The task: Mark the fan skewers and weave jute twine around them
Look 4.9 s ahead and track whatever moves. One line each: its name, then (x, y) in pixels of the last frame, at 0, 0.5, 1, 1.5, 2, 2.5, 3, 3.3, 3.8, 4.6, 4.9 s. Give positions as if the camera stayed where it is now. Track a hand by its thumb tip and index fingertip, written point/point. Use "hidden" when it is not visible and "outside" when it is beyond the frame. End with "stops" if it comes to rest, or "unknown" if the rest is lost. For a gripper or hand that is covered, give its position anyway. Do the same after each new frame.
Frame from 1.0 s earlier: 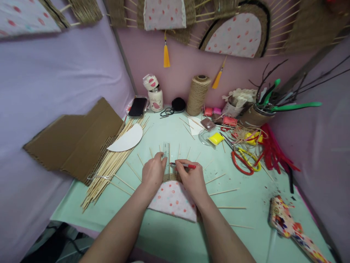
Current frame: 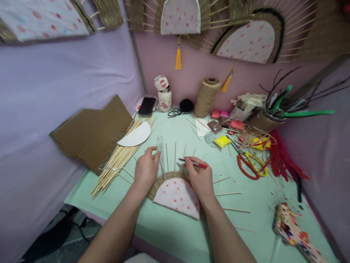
red pen: (193, 163) (189, 165) (187, 166) (184, 166) stops
left hand: (159, 152)/(156, 149) (162, 157)/(160, 154) stops
right hand: (187, 159)/(184, 161) (183, 161)/(179, 162) (182, 162)/(177, 163) (178, 162)/(175, 164) stops

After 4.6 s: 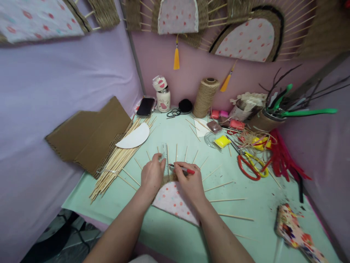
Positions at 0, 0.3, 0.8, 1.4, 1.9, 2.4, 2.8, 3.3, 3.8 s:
clear plastic ruler: (165, 160) (165, 160) (165, 160) (165, 160) (165, 160) (163, 159) (150, 162) (155, 164) (156, 165)
red pen: (182, 169) (182, 169) (182, 169) (182, 168) (182, 168) (187, 167) (194, 166) (186, 169) (181, 170)
left hand: (163, 159)/(160, 155) (164, 159)/(160, 156) (164, 159)/(160, 155) (164, 159)/(160, 156) (163, 159)/(160, 156) (161, 158)/(159, 155) (150, 161)/(149, 160) (155, 163)/(152, 161) (156, 164)/(154, 162)
right hand: (177, 164)/(173, 166) (177, 164)/(173, 166) (176, 164)/(173, 167) (176, 164)/(173, 166) (176, 165)/(173, 166) (181, 162)/(177, 163) (188, 161)/(185, 159) (179, 164)/(176, 165) (175, 166)/(171, 167)

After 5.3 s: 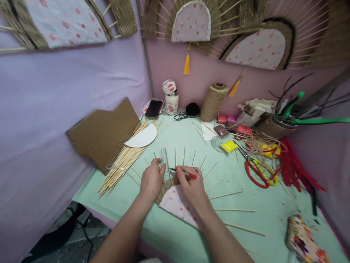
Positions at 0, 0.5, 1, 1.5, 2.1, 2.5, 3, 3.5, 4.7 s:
clear plastic ruler: (165, 164) (165, 165) (165, 165) (165, 165) (165, 165) (166, 165) (166, 165) (167, 164) (167, 152)
red pen: (184, 172) (183, 173) (183, 173) (183, 173) (183, 173) (183, 173) (186, 172) (186, 187) (194, 174)
polka-dot fan with skewer spokes: (182, 204) (182, 205) (182, 205) (182, 205) (182, 205) (182, 205) (182, 205) (181, 204) (183, 190)
left hand: (165, 164)/(162, 161) (165, 164)/(162, 161) (164, 164)/(162, 162) (165, 164)/(162, 161) (165, 164)/(162, 161) (165, 164)/(162, 161) (165, 164)/(162, 161) (166, 162)/(164, 160) (166, 150)/(164, 148)
right hand: (179, 168)/(174, 170) (178, 169)/(174, 171) (178, 168)/(174, 171) (178, 168)/(174, 170) (178, 168)/(174, 171) (179, 168)/(174, 171) (181, 167)/(177, 169) (178, 189)/(173, 176) (184, 174)/(181, 164)

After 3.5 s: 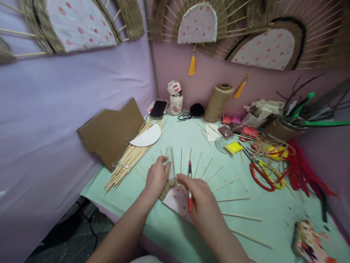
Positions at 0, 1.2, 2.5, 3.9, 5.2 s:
clear plastic ruler: (170, 163) (171, 152) stops
red pen: (190, 186) (197, 173) (193, 160) (193, 160) (191, 159)
polka-dot fan with skewer spokes: (184, 202) (186, 190) stops
left hand: (170, 162)/(167, 159) (170, 150)/(168, 148) (171, 153)/(168, 150) stops
right hand: (182, 188)/(177, 175) (188, 174)/(185, 163) (187, 158)/(185, 157) (187, 157)/(185, 155) (188, 156)/(185, 159)

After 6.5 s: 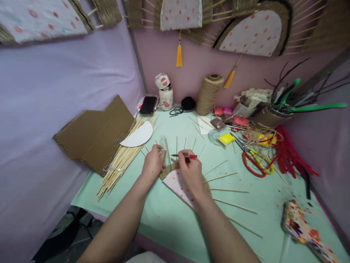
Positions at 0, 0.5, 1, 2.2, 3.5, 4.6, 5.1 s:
red pen: (184, 156) (184, 156) (184, 155) (182, 156) (182, 156) (207, 156) (206, 156)
right hand: (182, 153)/(179, 156) (182, 153)/(179, 156) (181, 153)/(178, 156) (180, 154)/(177, 156) (180, 154)/(177, 156) (204, 151)/(200, 151) (204, 150)/(200, 152)

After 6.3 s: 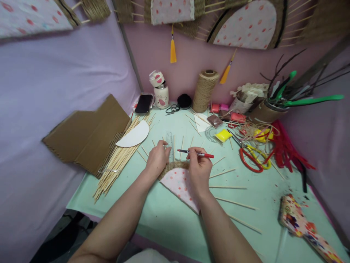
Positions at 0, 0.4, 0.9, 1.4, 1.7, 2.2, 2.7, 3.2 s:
clear plastic ruler: (171, 148) (171, 148) (171, 149) (171, 149) (170, 147) (160, 151) stops
left hand: (170, 147)/(168, 145) (171, 148)/(168, 145) (171, 147)/(168, 145) (171, 147)/(168, 145) (169, 146)/(167, 144) (161, 150)/(158, 148) stops
right hand: (192, 149)/(189, 152) (191, 149)/(188, 153) (189, 149)/(186, 154) (189, 149)/(186, 154) (189, 149)/(186, 154) (188, 150)/(184, 155) stops

